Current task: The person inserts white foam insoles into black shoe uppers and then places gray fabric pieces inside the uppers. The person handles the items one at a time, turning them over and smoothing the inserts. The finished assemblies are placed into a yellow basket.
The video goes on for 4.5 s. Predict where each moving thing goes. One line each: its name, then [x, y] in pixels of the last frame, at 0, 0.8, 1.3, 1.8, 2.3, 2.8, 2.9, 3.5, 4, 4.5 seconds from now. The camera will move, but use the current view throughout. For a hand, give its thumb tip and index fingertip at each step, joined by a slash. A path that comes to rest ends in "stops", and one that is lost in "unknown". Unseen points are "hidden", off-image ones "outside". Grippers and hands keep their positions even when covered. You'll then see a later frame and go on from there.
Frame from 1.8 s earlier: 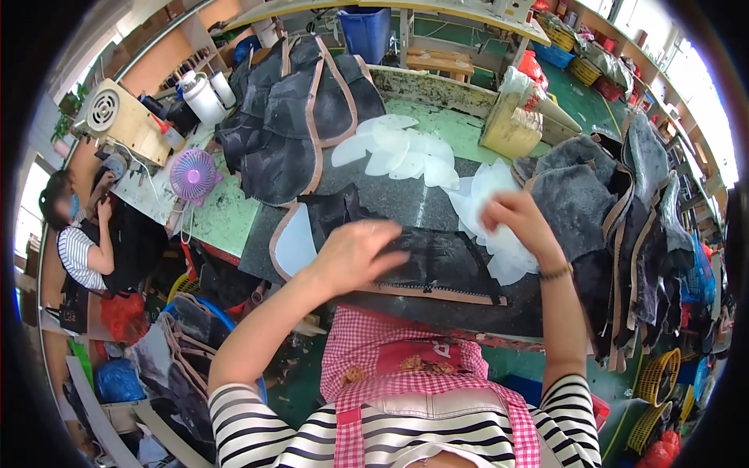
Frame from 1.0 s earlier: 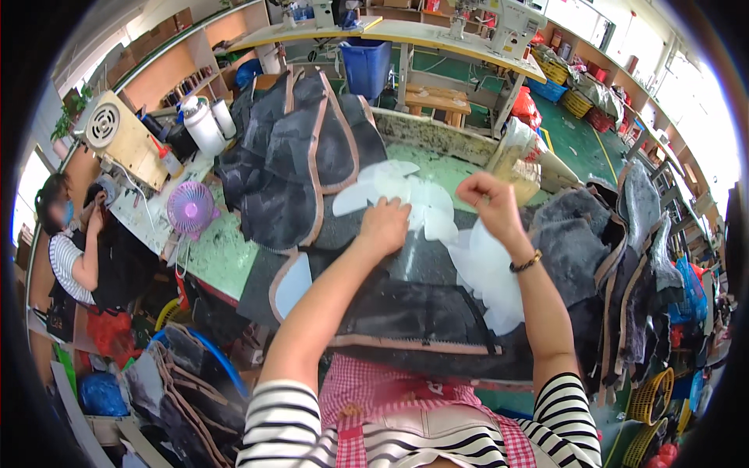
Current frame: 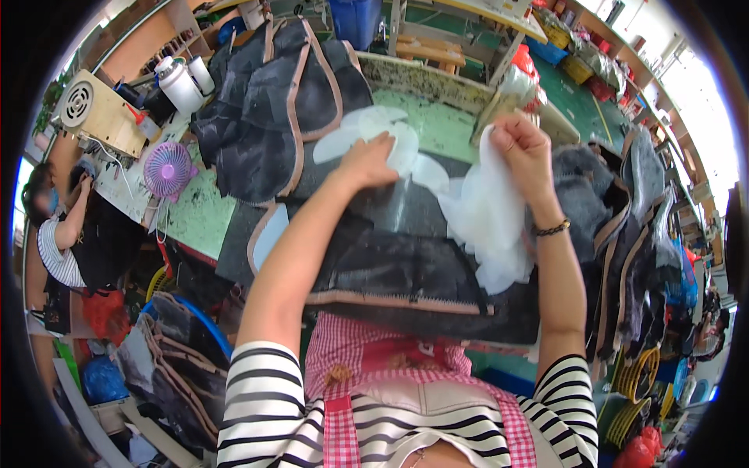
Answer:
black shoe upper with tan trim: [374, 267] [374, 267] [392, 255] [385, 259] [371, 261] [369, 251] [369, 251] [379, 258] [383, 249] [404, 249]
white foam insert: [497, 187] [436, 264] [484, 244] [481, 241] [442, 275] [424, 273] [421, 274] [419, 268] [414, 265] [416, 262]
left hand: [394, 174]/[392, 140] [423, 301]/[430, 269] [422, 295]/[415, 283] [413, 294]/[408, 293] [393, 299]/[400, 299] [394, 268]/[378, 284] [395, 268]/[376, 283] [383, 302]/[382, 290] [381, 297]/[390, 281] [395, 297]/[394, 289]
right hand: [488, 133]/[484, 131] [497, 276]/[471, 262] [518, 267]/[496, 264] [513, 266]/[494, 261] [509, 291]/[469, 283] [432, 303]/[432, 278] [428, 300]/[428, 275] [428, 290]/[427, 283] stops

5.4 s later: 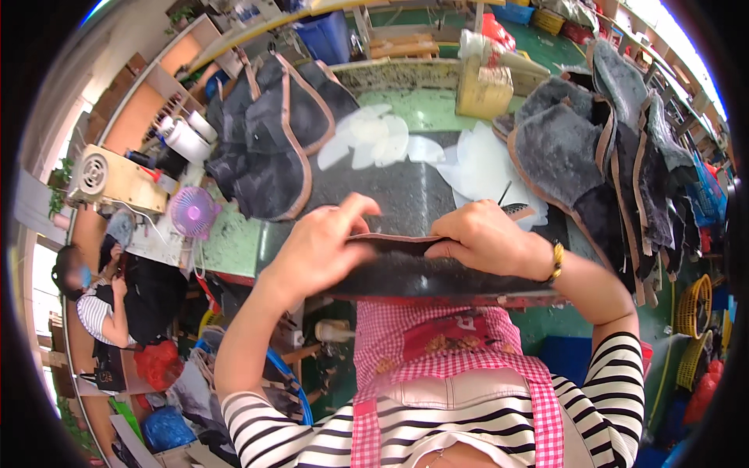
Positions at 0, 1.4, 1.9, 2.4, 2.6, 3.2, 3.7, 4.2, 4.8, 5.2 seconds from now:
black shoe upper with tan trim: [396, 248] [411, 221] [408, 240] stops
white foam insert: hidden [470, 245] hidden hidden hidden hidden hidden hidden [445, 250] [445, 250]
stack of gray fur-lined fabric pieces: hidden [489, 397] [489, 397] [486, 395] [484, 393] [473, 390] [479, 398] [537, 416] [554, 284] [398, 105]
single gray fur-lined fabric piece: hidden hidden hidden hidden hidden hidden hidden [584, 388] [692, 204] outside
left hand: [376, 257]/[373, 222] [418, 258]/[427, 238] [464, 287]/[499, 256] [458, 279]/[500, 248] [458, 278]/[496, 242] [456, 281]/[501, 250] [457, 281]/[503, 255] [511, 328]/[543, 297] [528, 401]/[584, 262] [399, 134]/[375, 91]
right hand: [433, 261]/[440, 239] [534, 392]/[530, 390] [482, 380]/[480, 380] [486, 364]/[494, 375] [484, 364]/[495, 378] [477, 361]/[488, 373] [496, 408]/[497, 402] [555, 432]/[556, 422] [585, 358]/[637, 285] [405, 77]/outside

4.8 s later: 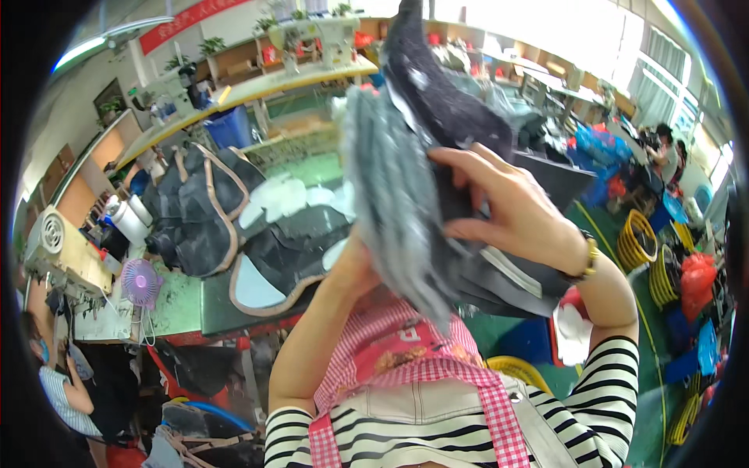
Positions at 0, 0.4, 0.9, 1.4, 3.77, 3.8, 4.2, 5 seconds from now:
black shoe upper with tan trim: [287, 260] [287, 260] [287, 260] [287, 260] [389, 255] [400, 278] [419, 155] [321, 305]
stack of gray fur-lined fabric pieces: [410, 205] [293, 148] [289, 141] [281, 158] [279, 165] stops
single gray fur-lined fabric piece: [439, 94] [273, 49] [319, 88] [330, 95] [308, 249] [308, 247] [313, 261] [263, 247]
left hand: [409, 246]/[424, 183] [293, 166]/[275, 147] [265, 146]/[253, 145] [274, 133]/[242, 123] [318, 204]/[306, 203] [317, 197]/[306, 198] [332, 192]/[315, 180] [259, 257]/[257, 260]
right hand: [457, 230]/[443, 155] [290, 126]/[277, 72] [322, 88]/[318, 78] [349, 87]/[343, 77] [386, 246]/[367, 245] [382, 251]/[363, 247] [438, 120]/[432, 119] [285, 270]/[288, 262]

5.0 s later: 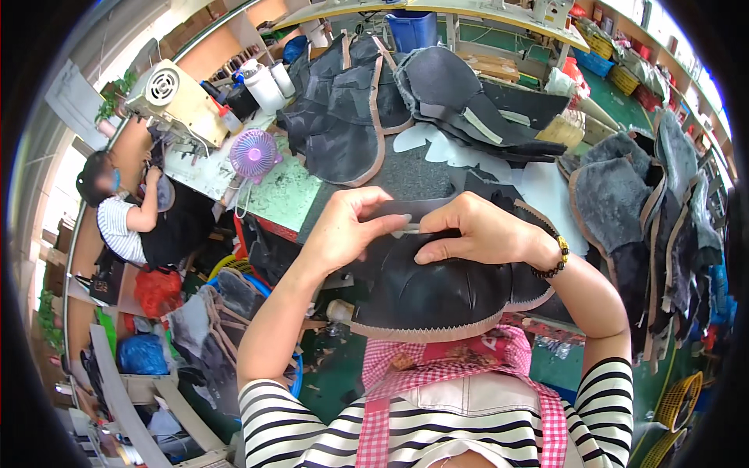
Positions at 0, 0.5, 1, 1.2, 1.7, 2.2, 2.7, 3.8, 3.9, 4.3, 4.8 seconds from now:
black shoe upper with tan trim: [433, 287] [429, 295] [426, 302] [419, 313] [426, 306] [430, 305] [434, 324] [451, 335] [443, 334] [438, 331] [470, 318]
single gray fur-lined fabric piece: [410, 212] [405, 233] [412, 247] [420, 249] [447, 207] [445, 237] [457, 248] [466, 249] [467, 246] [449, 255] [452, 228]
left hand: [399, 217]/[394, 217] [409, 255]/[413, 240] [409, 275]/[411, 261] [422, 297]/[423, 266] [413, 327]/[419, 303] [400, 315]/[406, 296] [385, 348]/[399, 323] [404, 350]/[406, 335] [398, 337]/[398, 319] [429, 301]/[415, 291] [438, 283]/[430, 261]
right hand: [422, 262]/[430, 247] [425, 265]/[427, 250] [431, 269]/[435, 232] [440, 278]/[455, 257] [455, 268]/[472, 254] [469, 300]/[447, 236] [479, 302]/[440, 253] [485, 318]/[486, 285] [482, 312]/[486, 281] [476, 292]/[442, 235] [475, 273]/[451, 201]

